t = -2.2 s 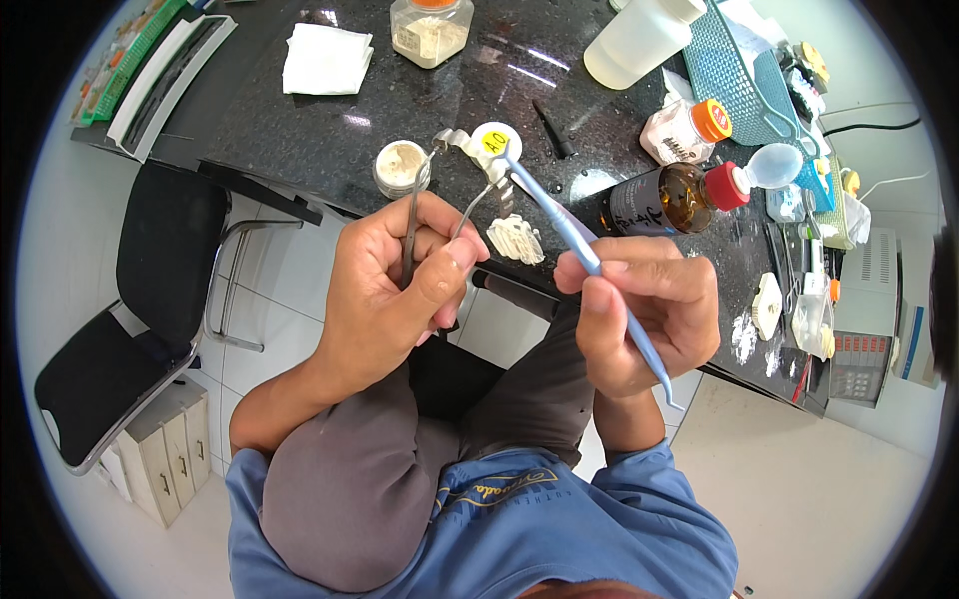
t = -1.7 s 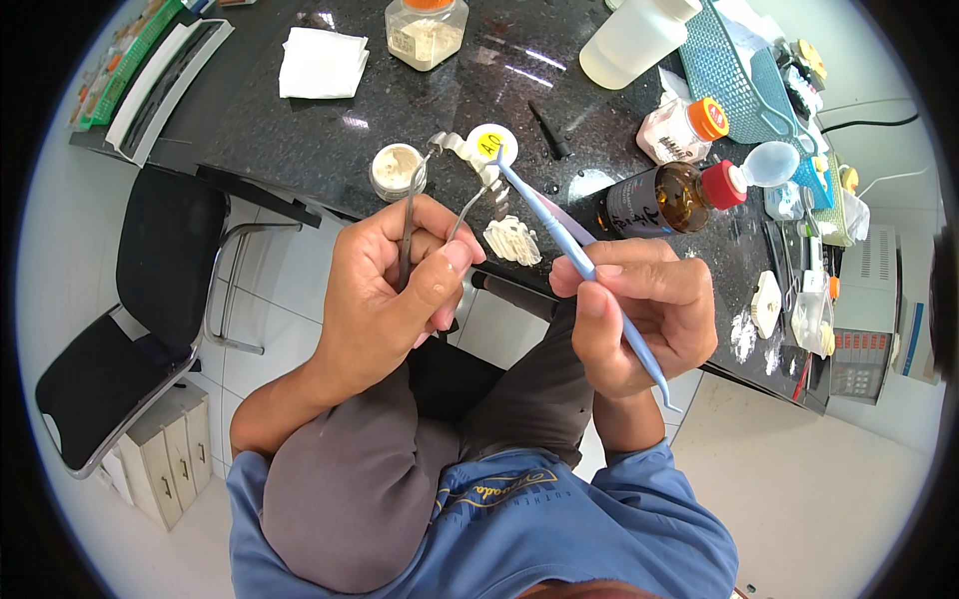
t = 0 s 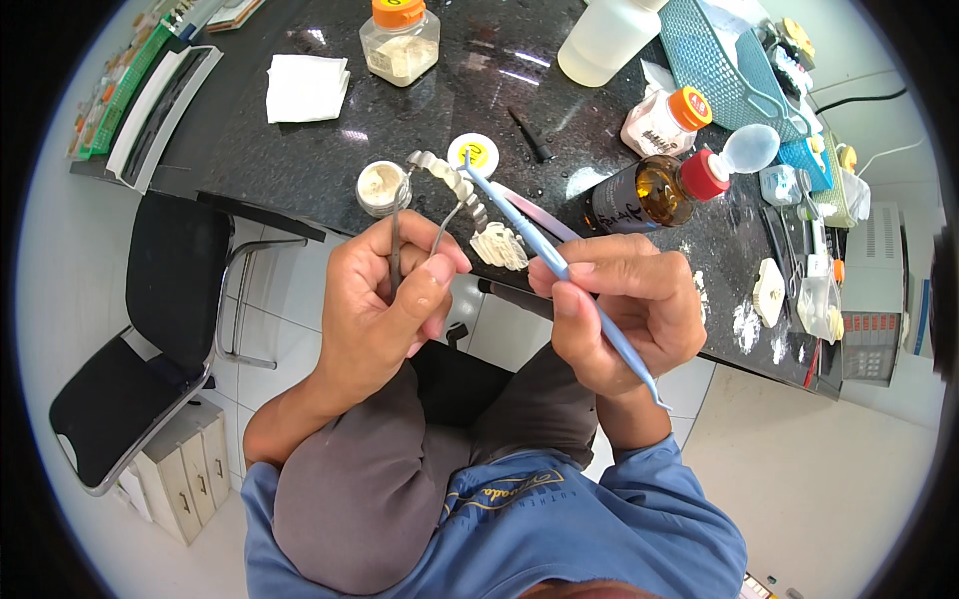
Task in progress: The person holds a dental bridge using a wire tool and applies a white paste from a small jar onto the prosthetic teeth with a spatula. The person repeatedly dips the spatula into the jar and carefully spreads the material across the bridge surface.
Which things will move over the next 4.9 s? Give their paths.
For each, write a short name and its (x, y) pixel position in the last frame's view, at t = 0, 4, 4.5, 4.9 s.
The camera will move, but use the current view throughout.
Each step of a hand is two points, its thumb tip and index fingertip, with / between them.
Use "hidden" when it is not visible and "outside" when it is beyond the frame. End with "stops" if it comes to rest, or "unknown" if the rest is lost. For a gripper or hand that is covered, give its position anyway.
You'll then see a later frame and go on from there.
right hand: (551, 275)/(582, 259) (558, 291)/(590, 286) stops

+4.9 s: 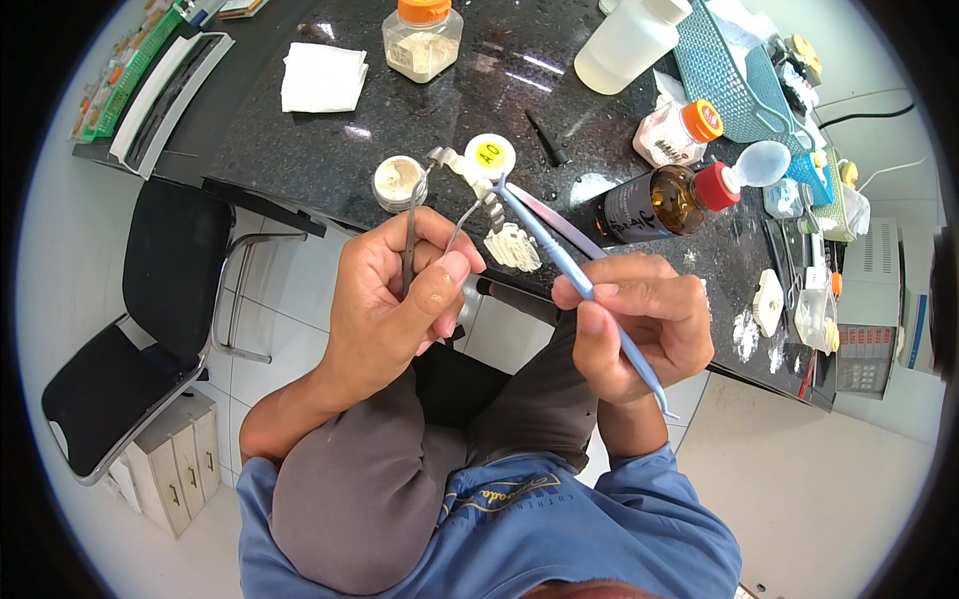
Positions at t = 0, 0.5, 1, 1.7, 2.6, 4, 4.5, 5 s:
light blue dental spatula: (587, 294) (583, 287) (590, 287) (581, 284) (622, 320) (605, 300) (596, 300) (601, 291)
right hand: (575, 292)/(606, 284) (562, 289)/(600, 275) (558, 292)/(597, 278) (553, 288)/(591, 275) (608, 321)/(633, 311) (583, 296)/(620, 283) (574, 296)/(610, 287) (576, 291)/(609, 282)

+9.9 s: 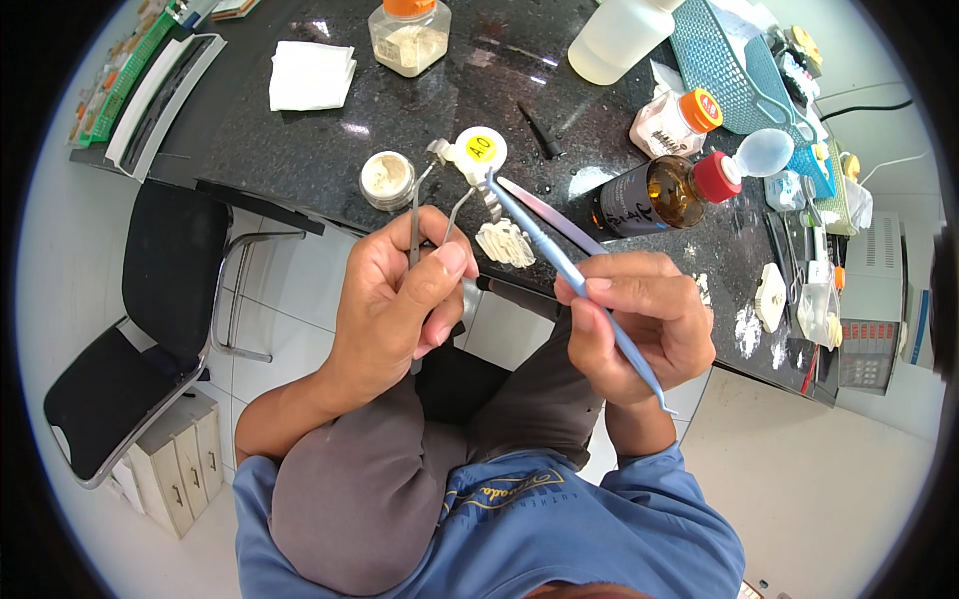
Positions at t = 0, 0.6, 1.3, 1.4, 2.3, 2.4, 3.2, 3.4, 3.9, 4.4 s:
light blue dental spatula: (583, 289) (588, 292) (611, 294) (603, 290) (591, 295) (588, 296) (595, 289) (591, 289) (588, 296) (583, 298)
right hand: (566, 291)/(599, 275) (572, 294)/(602, 282) (587, 295)/(627, 283) (581, 290)/(623, 281) (569, 290)/(603, 286) (569, 289)/(605, 284) (571, 286)/(610, 274) (566, 286)/(605, 273) (570, 290)/(605, 281) (563, 295)/(599, 287)

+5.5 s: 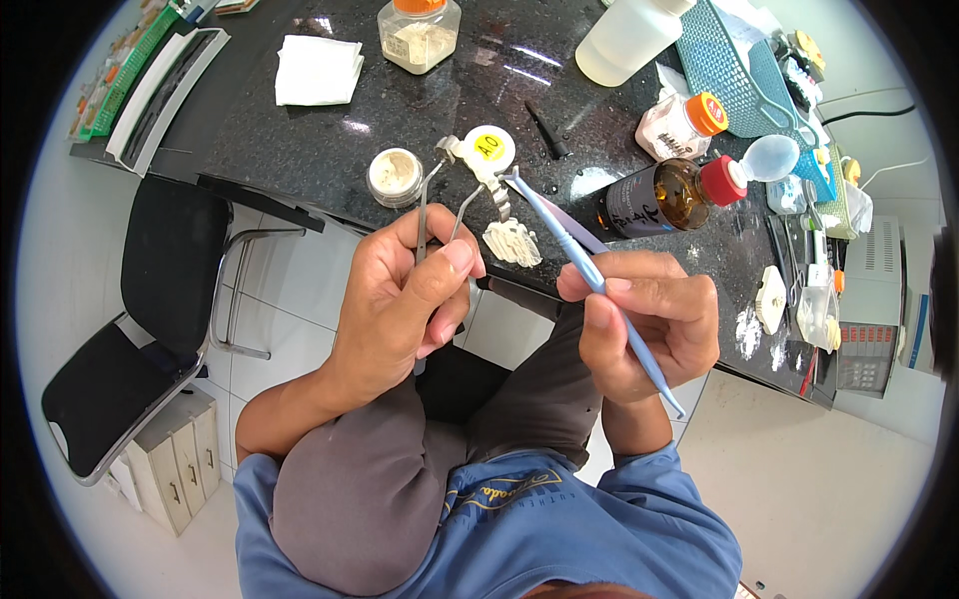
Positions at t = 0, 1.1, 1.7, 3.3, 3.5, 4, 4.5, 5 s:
light blue dental spatula: (601, 289) (590, 295) (614, 279) (612, 277) (599, 276) (600, 280) (620, 273) (603, 280)
right hand: (575, 288)/(617, 277) (566, 294)/(609, 285) (601, 282)/(634, 271) (597, 285)/(634, 272) (584, 281)/(622, 272) (581, 285)/(621, 272) (601, 278)/(642, 270) (585, 286)/(623, 272)

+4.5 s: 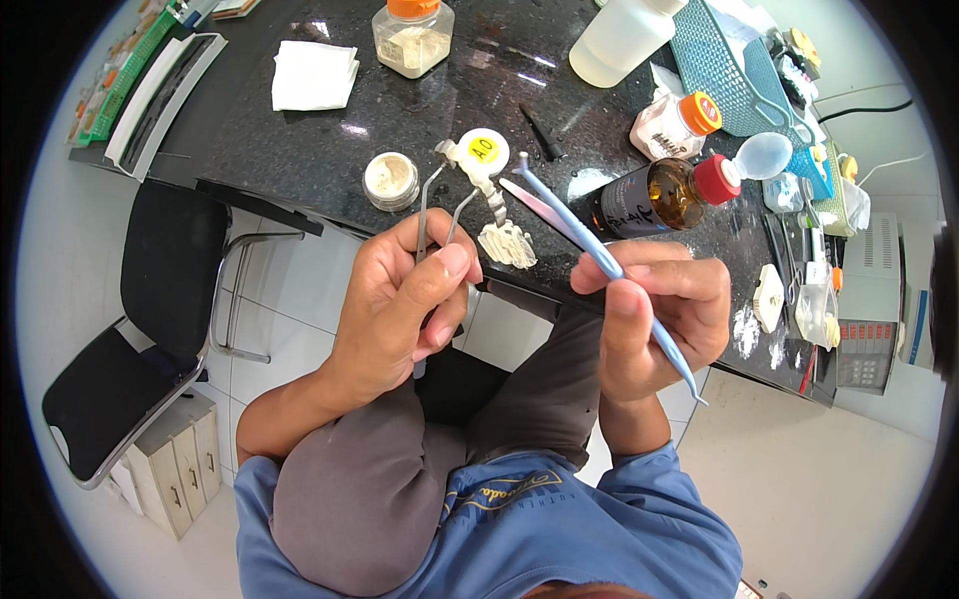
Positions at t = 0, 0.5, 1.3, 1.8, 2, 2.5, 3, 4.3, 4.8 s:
light blue dental spatula: (616, 274) (598, 282) (588, 276) (587, 277) (594, 275) (598, 273) (600, 268) (619, 319) (612, 318)
right hand: (597, 280)/(638, 271) (581, 288)/(619, 273) (569, 281)/(607, 268) (569, 282)/(609, 267) (575, 279)/(613, 265) (569, 283)/(607, 270) (574, 280)/(611, 265) (598, 308)/(625, 301) (584, 300)/(609, 297)

